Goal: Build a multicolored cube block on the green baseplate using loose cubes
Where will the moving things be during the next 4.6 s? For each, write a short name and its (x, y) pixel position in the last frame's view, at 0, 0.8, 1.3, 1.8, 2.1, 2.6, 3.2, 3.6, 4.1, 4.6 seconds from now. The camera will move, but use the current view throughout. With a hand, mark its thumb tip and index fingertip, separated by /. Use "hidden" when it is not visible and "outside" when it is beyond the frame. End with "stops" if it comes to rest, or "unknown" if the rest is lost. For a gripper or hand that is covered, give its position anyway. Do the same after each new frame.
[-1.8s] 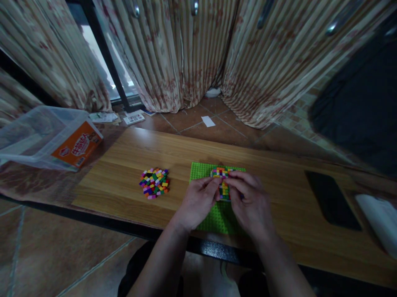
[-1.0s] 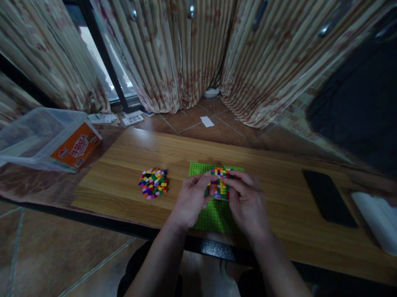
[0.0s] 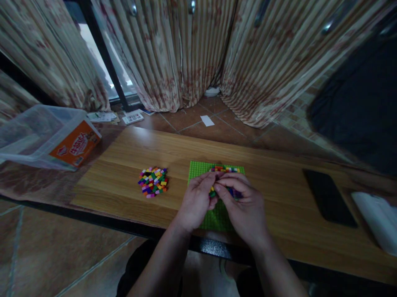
left hand: (218, 174)/(225, 177) (213, 176)/(217, 183) (216, 177)/(217, 191) (217, 177)/(216, 192) (216, 178)/(217, 193) (208, 166)/(219, 179) (209, 174)/(211, 184) (218, 173)/(215, 189) (216, 177)/(213, 188) (217, 179)/(214, 191)
right hand: (217, 185)/(214, 185) (221, 179)/(218, 179) (226, 182)/(220, 179) (229, 185)/(217, 179) (229, 185)/(216, 179) (230, 181)/(223, 176) (212, 187)/(208, 181) (211, 188)/(207, 182) (218, 183)/(215, 178) (220, 184)/(214, 180)

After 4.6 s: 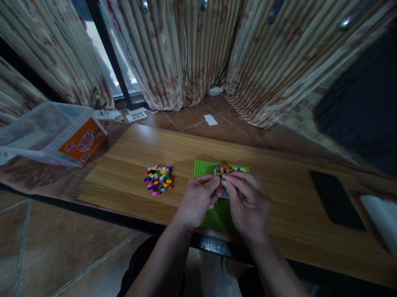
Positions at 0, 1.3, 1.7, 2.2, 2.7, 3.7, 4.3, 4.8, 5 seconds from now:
left hand: (224, 178)/(220, 190) (217, 175)/(218, 187) (217, 175)/(219, 186) (216, 174)/(219, 185) (219, 175)/(218, 187) (217, 176)/(220, 190) (218, 177)/(221, 190) (196, 168)/(201, 164) (196, 167)/(202, 161)
right hand: (226, 183)/(220, 178) (226, 178)/(223, 178) (229, 181)/(222, 177) (231, 181)/(221, 177) (223, 182)/(218, 175) (224, 179)/(219, 176) (224, 182)/(217, 177) (232, 184)/(226, 179) (221, 189)/(215, 184)

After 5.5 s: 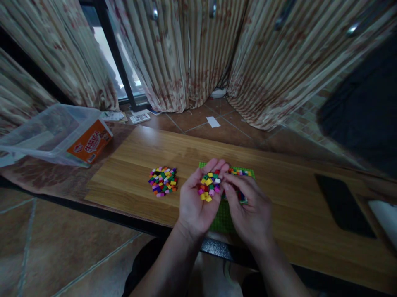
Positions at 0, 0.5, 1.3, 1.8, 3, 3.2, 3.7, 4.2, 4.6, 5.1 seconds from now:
handful of multicolored cubes: (210, 186) (213, 189) (201, 187) (202, 187) (201, 187) (201, 188) (202, 188) (207, 185) (210, 187) (205, 185)
red cube: hidden hidden hidden (251, 180) (238, 181) (237, 182) (236, 183) (239, 184) stops
magenta cube: hidden hidden hidden hidden hidden hidden hidden (213, 191) (215, 193) (259, 180)
left hand: (202, 169)/(214, 159) (210, 171)/(222, 165) (200, 173)/(205, 169) (200, 173)/(207, 170) (199, 173)/(206, 170) (199, 174)/(206, 171) (200, 173)/(207, 171) (202, 168)/(211, 164) (204, 167)/(218, 165) (199, 167)/(210, 165)
right hand: (226, 186)/(221, 176) (227, 183)/(219, 173) (259, 178)/(259, 171) (254, 183)/(250, 179) (239, 185)/(242, 182) (239, 185)/(243, 181) (239, 185)/(243, 183) (248, 182)/(248, 179) (218, 197)/(211, 191) (260, 183)/(259, 180)

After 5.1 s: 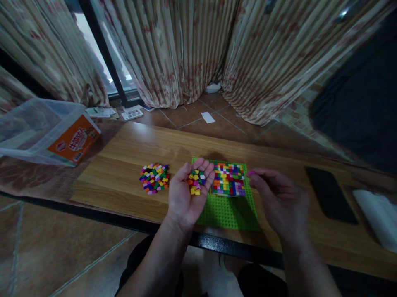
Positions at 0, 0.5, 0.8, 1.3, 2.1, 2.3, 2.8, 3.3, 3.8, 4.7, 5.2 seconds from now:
magenta cube: (250, 174) (236, 177) (234, 177) (235, 177) hidden hidden hidden hidden hidden hidden hidden
yellow cube: (198, 192) (197, 192) (196, 192) (196, 192) (201, 194) (202, 194) (227, 185) (246, 178) (238, 180) (237, 178) hidden
left hand: (190, 163)/(201, 161) (190, 164)/(199, 162) (190, 164)/(199, 162) (190, 164)/(198, 162) (192, 163)/(207, 161) (194, 162)/(210, 161) (193, 162)/(206, 160) stops
right hand: (250, 177)/(249, 174) (239, 181)/(237, 179) (235, 180)/(236, 179) (234, 179)/(239, 180) (206, 199)/(202, 194) (203, 199)/(200, 197) (228, 188)/(223, 181) (247, 181)/(245, 178) (239, 181)/(239, 179) (236, 180)/(241, 177) (242, 177)/(242, 176)

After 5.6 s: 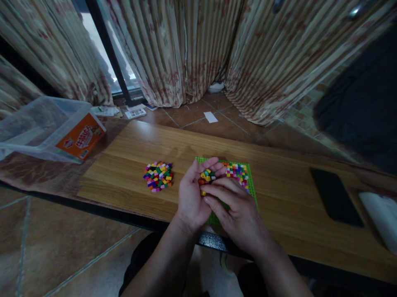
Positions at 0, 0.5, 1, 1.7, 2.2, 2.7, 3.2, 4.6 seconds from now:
handful of multicolored cubes: (207, 177) (205, 179) (203, 178) (203, 178) (202, 178) (203, 178) (207, 179) (214, 184)
yellow cube: (203, 193) (232, 182) (247, 180) (246, 179) (245, 178) (243, 177) hidden hidden
left hand: (198, 160)/(215, 160) (196, 160)/(211, 160) (196, 160)/(208, 159) (195, 159)/(208, 160) (195, 160)/(208, 160) (195, 160)/(208, 160) (195, 158)/(215, 159) (205, 161)/(227, 161)
right hand: (208, 197)/(198, 190) (231, 185)/(231, 182) (247, 182)/(246, 181) (252, 178)/(251, 175) (245, 175)/(245, 174) (244, 175)/(245, 174) (250, 175)/(246, 173) (221, 184)/(216, 178)

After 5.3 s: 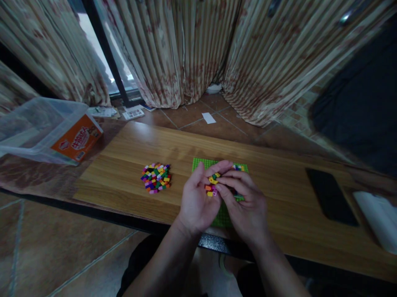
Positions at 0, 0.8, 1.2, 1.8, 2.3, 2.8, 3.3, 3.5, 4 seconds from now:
handful of multicolored cubes: (212, 185) (203, 179) (204, 179) (205, 179) (204, 180) (204, 180) (207, 181) (211, 182) (214, 184)
yellow cube: (214, 181) (248, 179) (245, 181) (243, 180) (243, 181) hidden hidden hidden hidden
left hand: (204, 162)/(225, 163) (192, 159)/(210, 160) (193, 160)/(212, 160) (193, 160)/(211, 160) (194, 160)/(212, 160) (194, 159)/(211, 159) (196, 160)/(216, 160) (199, 160)/(220, 160) (203, 161)/(226, 161)
right hand: (219, 186)/(214, 182) (251, 179)/(251, 177) (245, 184)/(245, 184) (243, 183)/(244, 181) (248, 179)/(249, 178) (242, 175)/(243, 176) (249, 173)/(247, 177) (245, 180)/(240, 177) (227, 185)/(221, 185)

